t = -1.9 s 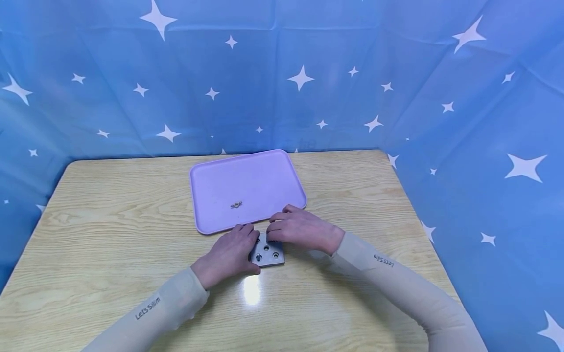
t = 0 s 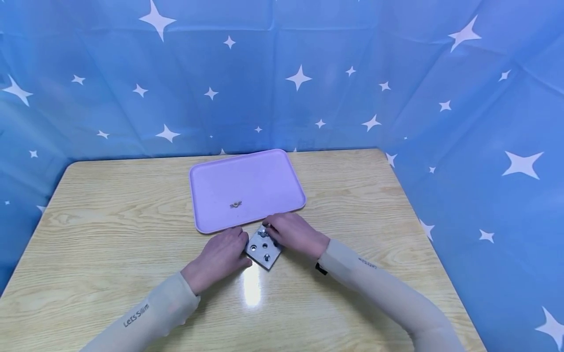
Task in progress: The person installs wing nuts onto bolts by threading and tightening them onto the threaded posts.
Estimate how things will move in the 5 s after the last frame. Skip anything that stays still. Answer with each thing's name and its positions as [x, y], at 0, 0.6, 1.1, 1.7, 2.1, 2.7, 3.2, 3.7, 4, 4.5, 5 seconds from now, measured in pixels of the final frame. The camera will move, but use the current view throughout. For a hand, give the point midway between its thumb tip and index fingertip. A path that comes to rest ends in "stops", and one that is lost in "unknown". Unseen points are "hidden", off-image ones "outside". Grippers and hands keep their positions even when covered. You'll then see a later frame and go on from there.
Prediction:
metal wing nut: [263, 234] [263, 235] [263, 235] [255, 241] [256, 246] [257, 253] stops
left hand: [253, 257] [263, 245] [268, 247] [257, 251] [256, 259] [260, 252] stops
right hand: [273, 229] [276, 260] [283, 253] [289, 236] [285, 230] [279, 230] [278, 230] [254, 206] [239, 206] [238, 207] [250, 203]

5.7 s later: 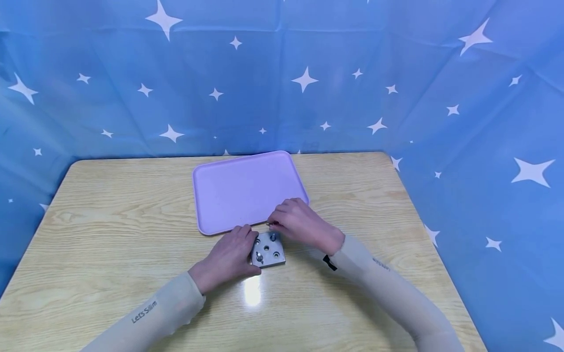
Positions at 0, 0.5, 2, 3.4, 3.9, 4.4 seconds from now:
metal wing nut: [271, 224] [273, 234] [281, 235] stops
right hand: [276, 227] [280, 235] [291, 234] [289, 233] [292, 236] [291, 237]

